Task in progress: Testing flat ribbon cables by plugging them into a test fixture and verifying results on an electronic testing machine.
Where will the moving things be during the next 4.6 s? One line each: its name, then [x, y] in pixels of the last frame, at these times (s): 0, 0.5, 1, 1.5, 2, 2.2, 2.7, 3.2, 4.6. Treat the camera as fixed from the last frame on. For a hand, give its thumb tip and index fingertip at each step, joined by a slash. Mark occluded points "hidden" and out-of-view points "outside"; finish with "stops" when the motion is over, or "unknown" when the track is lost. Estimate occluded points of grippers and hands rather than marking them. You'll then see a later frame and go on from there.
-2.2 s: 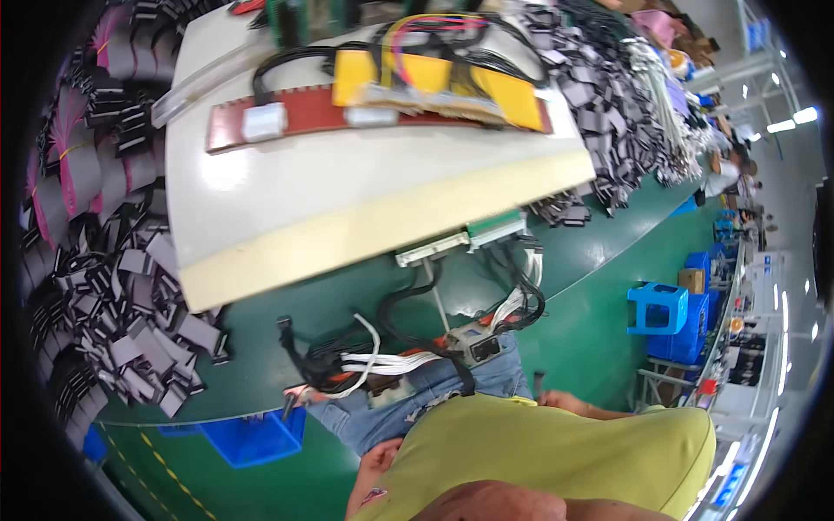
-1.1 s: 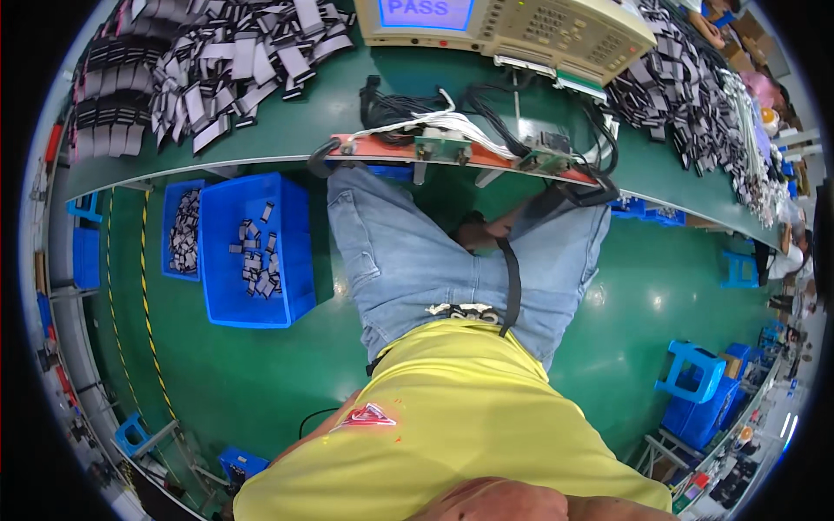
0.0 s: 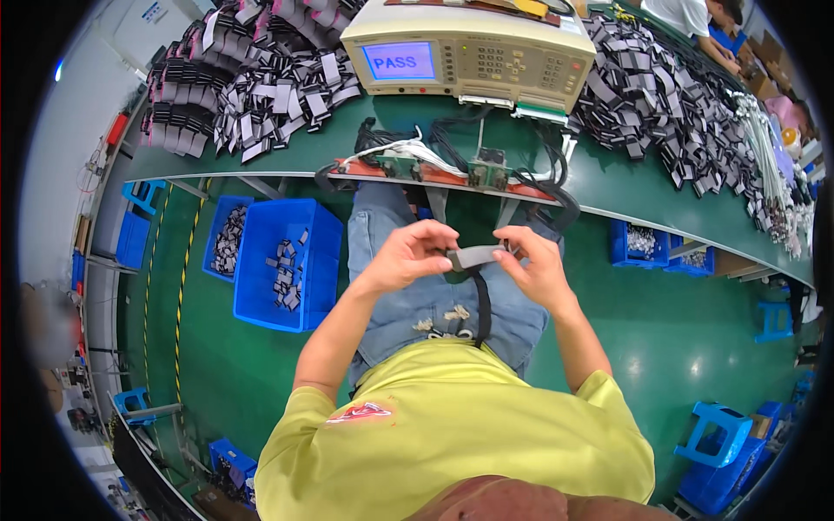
short grey ribbon cable with black connectors: [476, 255] [474, 215] [498, 200] [492, 217] [473, 226] [486, 237] [486, 231] [476, 238] [480, 192]
left hand: [447, 267]/[455, 235] [452, 223]/[455, 205] [474, 201]/[471, 184] [470, 226]/[469, 201] [458, 221]/[455, 189] [472, 247]/[479, 234] [454, 260]/[462, 233] [446, 238]/[452, 204] [454, 199]/[452, 178]
right hand: [496, 253]/[497, 235] [494, 228]/[505, 217] [521, 213]/[532, 203] [510, 220]/[521, 208] [483, 246]/[492, 216] [477, 251]/[492, 208] [513, 229]/[517, 219] [503, 242]/[512, 240] [504, 201]/[513, 191]

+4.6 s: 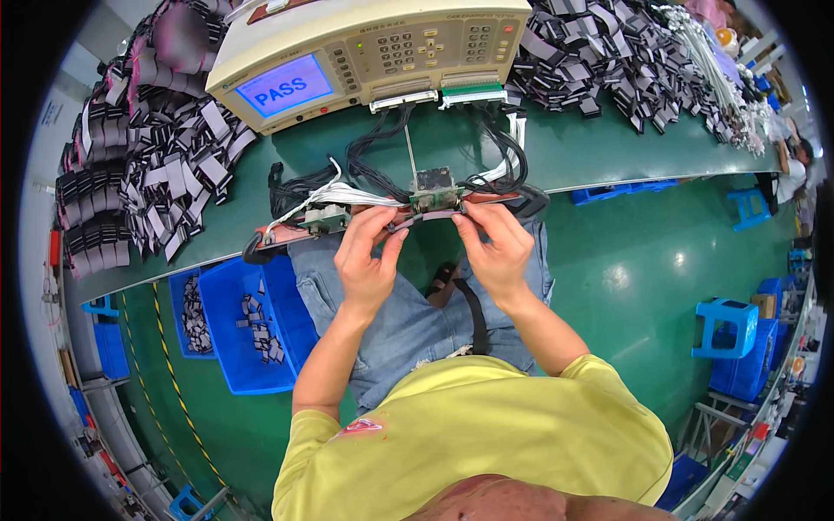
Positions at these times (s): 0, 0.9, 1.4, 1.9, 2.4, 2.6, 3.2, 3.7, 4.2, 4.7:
short grey ribbon cable with black connectors: [430, 215] [409, 223] [409, 221] [419, 219] [417, 216] [417, 213] [438, 236] [428, 215] [441, 229] [433, 222]
left hand: [402, 230]/[392, 210] [390, 235]/[385, 217] [411, 233]/[401, 218] [417, 228]/[409, 221] [414, 223]/[406, 217] [418, 221]/[407, 220] [194, 211]/[200, 232] [226, 221]/[218, 238] stops
right hand: [460, 217]/[468, 203] [435, 234]/[449, 223] [418, 244]/[431, 237] [426, 226]/[432, 219] [424, 226]/[430, 219] [425, 218]/[437, 216] [453, 233]/[459, 217] [440, 235]/[447, 221] [443, 247]/[447, 227] [438, 236]/[451, 222]

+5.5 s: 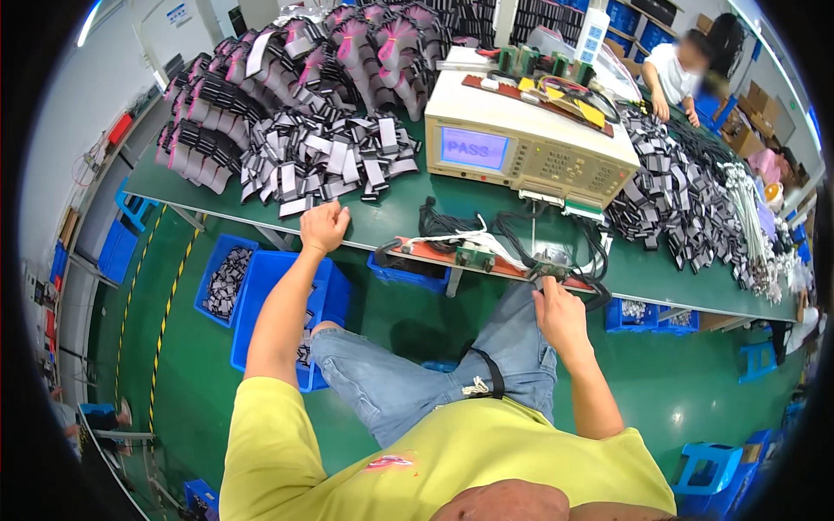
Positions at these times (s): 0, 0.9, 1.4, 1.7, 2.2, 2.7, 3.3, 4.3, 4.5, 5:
short grey ribbon cable with black connectors: [537, 277] [679, 169] hidden hidden hidden hidden hidden hidden hidden hidden
short grey ribbon cable with black connectors: hidden hidden hidden hidden hidden hidden hidden [363, 156] [396, 175] [535, 316]
left hand: [347, 209]/[334, 219] [336, 206]/[322, 216] [335, 206]/[321, 221] [331, 211]/[316, 226] [328, 222]/[311, 235] [324, 222]/[310, 234] [338, 211]/[323, 225] [376, 173]/[369, 164] [406, 201]/[395, 192] [511, 331]/[512, 299]
right hand: [535, 294]/[546, 286] [671, 169]/[681, 152] [555, 428]/[548, 427] [552, 459]/[545, 461] [569, 452]/[562, 456] [569, 452]/[563, 454] [574, 414]/[570, 412] [516, 347]/[515, 343] [523, 346]/[525, 335] [548, 316]/[552, 309]

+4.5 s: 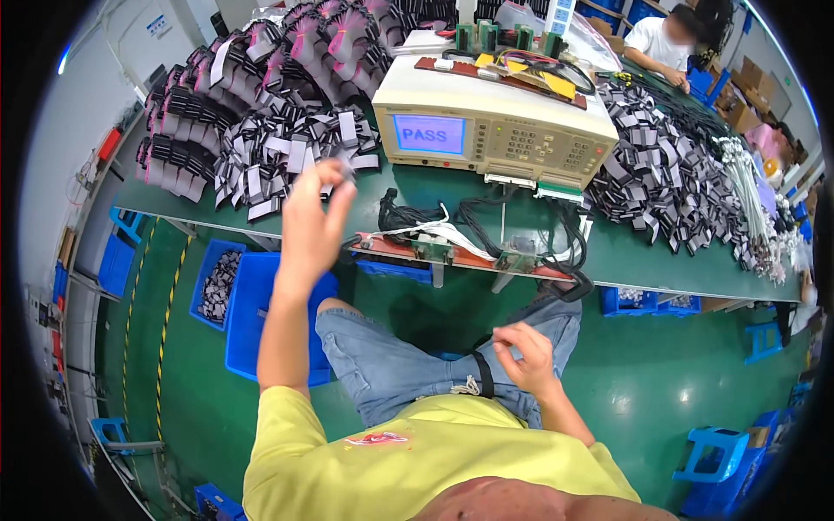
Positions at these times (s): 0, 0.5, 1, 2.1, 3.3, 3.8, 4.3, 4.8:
short grey ribbon cable with black connectors: [341, 171] [506, 310] [495, 316] [505, 272] [500, 280] [497, 267] [497, 263] [498, 283]
left hand: [352, 196]/[342, 188] [476, 328]/[478, 293] [489, 322]/[486, 312] [480, 278]/[479, 259] [497, 287]/[498, 274] [496, 274]/[490, 264] [494, 269]/[488, 266] [376, 224]/[369, 224]
right hand: [494, 343]/[495, 331] [519, 310]/[524, 302] [512, 323]/[515, 312] [527, 277]/[538, 269] [497, 291]/[505, 287] [501, 269]/[510, 272] [500, 265]/[515, 274] [511, 285]/[523, 278]

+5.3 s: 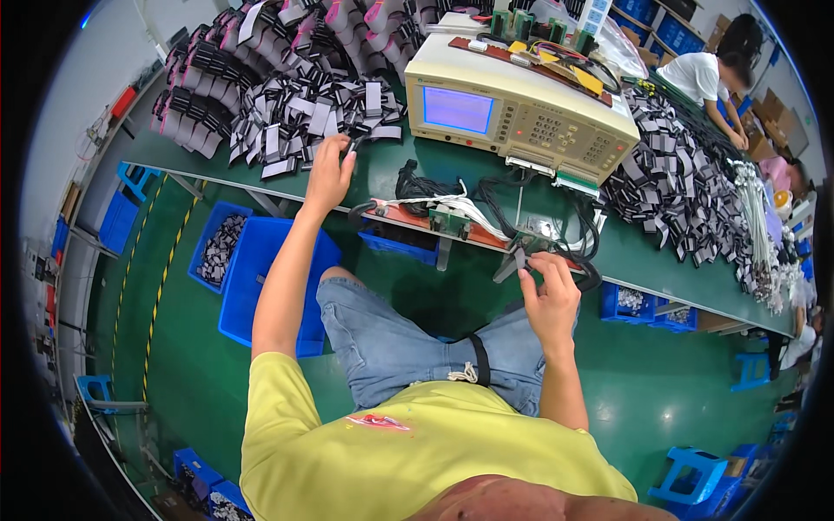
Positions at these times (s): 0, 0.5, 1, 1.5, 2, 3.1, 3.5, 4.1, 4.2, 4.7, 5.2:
short grey ribbon cable with black connectors: [511, 264] [513, 263] [516, 267] [671, 233] hidden [650, 247] stops
short grey ribbon cable with black connectors: [348, 148] [371, 135] [369, 154] [365, 153] [361, 156] [495, 318] [502, 315] [504, 309] [506, 297] [515, 259] [515, 256]
left hand: [351, 155]/[347, 145] [381, 143]/[367, 144] [373, 157]/[371, 148] [370, 153]/[370, 149] [368, 154]/[367, 150] [491, 328]/[503, 316] [486, 321]/[494, 296] [486, 311]/[483, 298] [488, 298]/[481, 288] [498, 262]/[495, 243] [492, 263]/[493, 242]
right hand: [523, 273]/[533, 265] [513, 271]/[526, 264] [500, 279]/[513, 287] [669, 231]/[674, 236] [651, 228]/[682, 216] [512, 322]/[519, 302] [511, 320]/[516, 311] [523, 318]/[531, 306] [526, 308]/[536, 299] [540, 267]/[551, 260] [540, 262]/[550, 259]

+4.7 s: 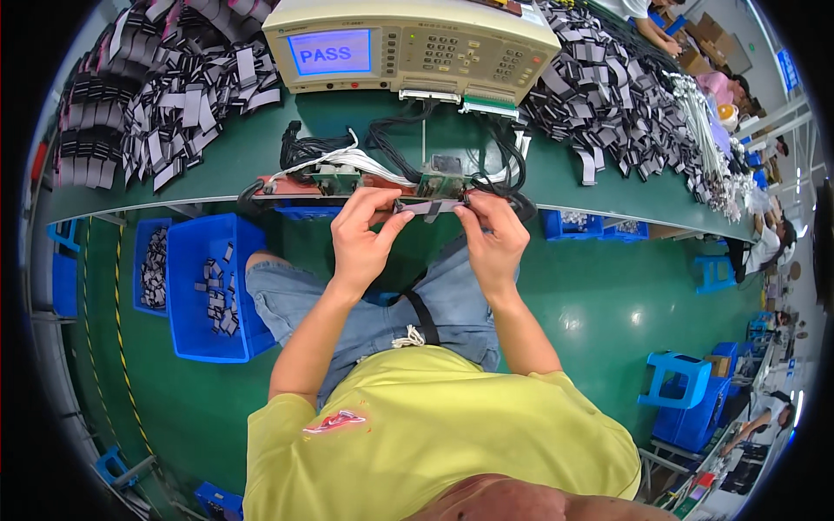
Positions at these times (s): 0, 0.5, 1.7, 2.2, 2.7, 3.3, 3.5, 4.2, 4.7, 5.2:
short grey ribbon cable with black connectors: [429, 206] [429, 202] [429, 204] [423, 196] [414, 194] [426, 204] [421, 205] [414, 204] [423, 207] [428, 208]
left hand: [409, 214]/[401, 193] [404, 215]/[399, 192] [425, 208]/[420, 196] [419, 202]/[412, 191] [410, 197]/[404, 196] [223, 117]/[204, 100] [233, 114]/[220, 97] [220, 112]/[200, 97] [228, 123]/[201, 108] [210, 113]/[201, 107]
right hand: [461, 208]/[472, 198] [460, 203]/[471, 197] [426, 210]/[437, 208] [426, 200]/[432, 200] [422, 196]/[435, 201] [423, 220]/[437, 209] [424, 219]/[436, 211] [414, 221]/[429, 215] [430, 219]/[445, 216] [429, 219]/[445, 219]

